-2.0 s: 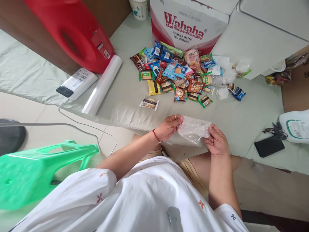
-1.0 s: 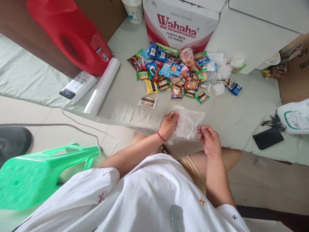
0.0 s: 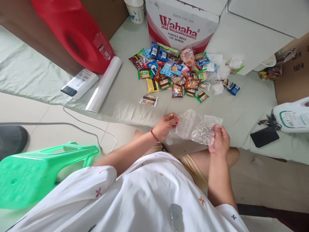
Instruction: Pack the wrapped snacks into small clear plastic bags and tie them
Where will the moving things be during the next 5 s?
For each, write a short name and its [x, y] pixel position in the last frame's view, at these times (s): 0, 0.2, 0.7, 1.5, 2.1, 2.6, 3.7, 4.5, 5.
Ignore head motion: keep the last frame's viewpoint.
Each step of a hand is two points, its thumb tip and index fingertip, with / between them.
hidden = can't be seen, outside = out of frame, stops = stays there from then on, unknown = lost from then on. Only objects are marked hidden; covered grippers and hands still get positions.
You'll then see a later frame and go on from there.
clear plastic film sheet: [198, 128] [194, 123] [218, 123] [195, 126] [193, 120] [191, 117] stops
pink wrapped pastry snack: [188, 57] [188, 57] [188, 57] [188, 57] [188, 57] [188, 57] [185, 51] [183, 113] [183, 115]
left hand: [182, 117]/[176, 121] [170, 111]/[163, 112] [216, 142]/[206, 140] [173, 98]/[168, 105] [185, 118]/[183, 113] [175, 125]/[175, 108] stops
right hand: [217, 124]/[214, 128] [222, 126]/[220, 131] [229, 121]/[221, 126] [224, 123]/[224, 123] [209, 103]/[212, 104] [210, 120]/[213, 118] [187, 53]/[193, 50] [185, 112]/[184, 109] [186, 120]/[183, 110]

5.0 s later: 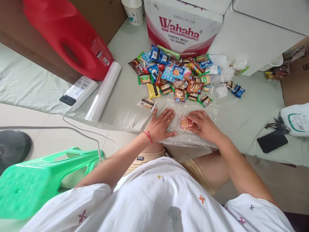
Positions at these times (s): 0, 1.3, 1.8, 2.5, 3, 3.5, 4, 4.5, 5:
clear plastic film sheet: [191, 126] [198, 123] [195, 120] [188, 125] [187, 124] [191, 120] [201, 132] stops
pink wrapped pastry snack: [186, 123] [196, 124] [192, 121] [186, 123] [185, 123] [191, 121] [195, 124] stops
left hand: [177, 133]/[176, 113] [187, 128]/[193, 123] [188, 124]/[188, 122] [165, 107]/[161, 104] [172, 122]/[169, 124] [192, 129]/[194, 119] [189, 128]/[195, 122] stops
right hand: [190, 127]/[186, 116] [202, 118]/[201, 118] [193, 104]/[192, 105] [191, 133]/[184, 132] [190, 132]/[184, 131] [190, 135]/[185, 127] [219, 136]/[220, 126] [220, 151]/[219, 148] [200, 150]/[201, 150]

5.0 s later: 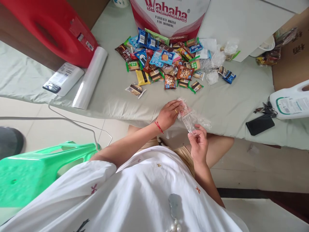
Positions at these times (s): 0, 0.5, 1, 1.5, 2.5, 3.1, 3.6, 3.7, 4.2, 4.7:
clear plastic film sheet: [191, 119] [192, 119] [192, 122] [191, 121] [187, 109] [184, 110] [185, 112] [185, 112] [184, 113] [189, 104]
pink wrapped pastry snack: [183, 108] [184, 108] [184, 110] [183, 110] [186, 110] [183, 111] [185, 112] [185, 112] [184, 113] [189, 104]
left hand: [179, 112]/[185, 107] [180, 112]/[186, 107] [179, 113]/[188, 109] [179, 114]/[188, 111] [181, 117]/[189, 116] [186, 110]/[180, 110] [181, 107]/[180, 107] [181, 106]/[180, 107] [179, 109]/[186, 104] [186, 103]/[187, 108]
right hand: [189, 133]/[191, 134] [194, 136]/[199, 134] [215, 140]/[214, 135] [199, 130]/[203, 124] [187, 103]/[193, 103] [187, 105]/[192, 102] [189, 109]/[189, 104] [190, 111]/[189, 103] [183, 116]/[183, 104] [189, 113]/[191, 102]

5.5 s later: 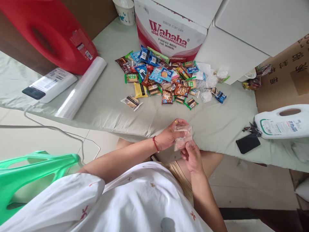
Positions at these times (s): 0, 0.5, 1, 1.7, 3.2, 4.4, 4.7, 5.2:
clear plastic film sheet: [183, 137] [270, 91] [259, 79] stops
pink wrapped pastry snack: [183, 137] [270, 91] [259, 79] stops
clear plastic film sheet: [198, 75] [198, 75] [198, 75] [201, 74] [181, 133] [182, 134] [184, 133] [179, 140]
left hand: [187, 132]/[185, 124] [160, 124]/[161, 122] [155, 126]/[159, 128] [153, 131]/[157, 135] [175, 127]/[170, 132] [169, 124]/[168, 126] [174, 129]/[173, 131] [178, 131]/[178, 138]
right hand: [188, 142]/[185, 143] [274, 95]/[279, 101] unknown

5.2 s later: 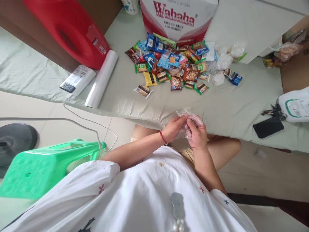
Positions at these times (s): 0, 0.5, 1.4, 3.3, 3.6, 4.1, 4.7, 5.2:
clear plastic film sheet: [189, 121] [192, 121] [188, 114] [188, 111] [184, 112] stops
left hand: [188, 113]/[188, 121] [179, 113]/[174, 116] [167, 99]/[161, 101] [178, 128]/[179, 105] [171, 128]/[174, 105] stops
right hand: [189, 119]/[189, 121] [212, 118]/[212, 122] [175, 117]/[174, 117] [200, 114]/[205, 103] [218, 108]/[219, 106] [174, 63]/[179, 59] [174, 60]/[178, 59] [167, 57]/[172, 52]

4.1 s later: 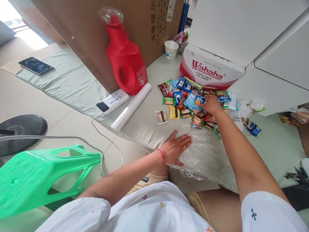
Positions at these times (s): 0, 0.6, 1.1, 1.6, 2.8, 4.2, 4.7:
clear plastic film sheet: [203, 155] [203, 155] [203, 155] [203, 155] [203, 155] [212, 158] [212, 154]
blue cracker packet: [198, 102] [200, 105] [197, 102] [199, 149] [200, 150] hidden hidden
light blue snack packet: [190, 101] [190, 101] hidden hidden [210, 93] [201, 151] [201, 151]
left hand: [185, 166]/[192, 142] [184, 166]/[193, 143] [184, 167]/[194, 143] [183, 166]/[193, 142] [184, 167]/[193, 143] [189, 135]/[189, 136] [202, 125]/[204, 122]
right hand: [198, 103]/[203, 100] [200, 102]/[203, 101] [197, 101]/[201, 96] [197, 146]/[197, 142] [209, 91]/[211, 90] [210, 178]/[207, 174] [221, 171]/[219, 168]

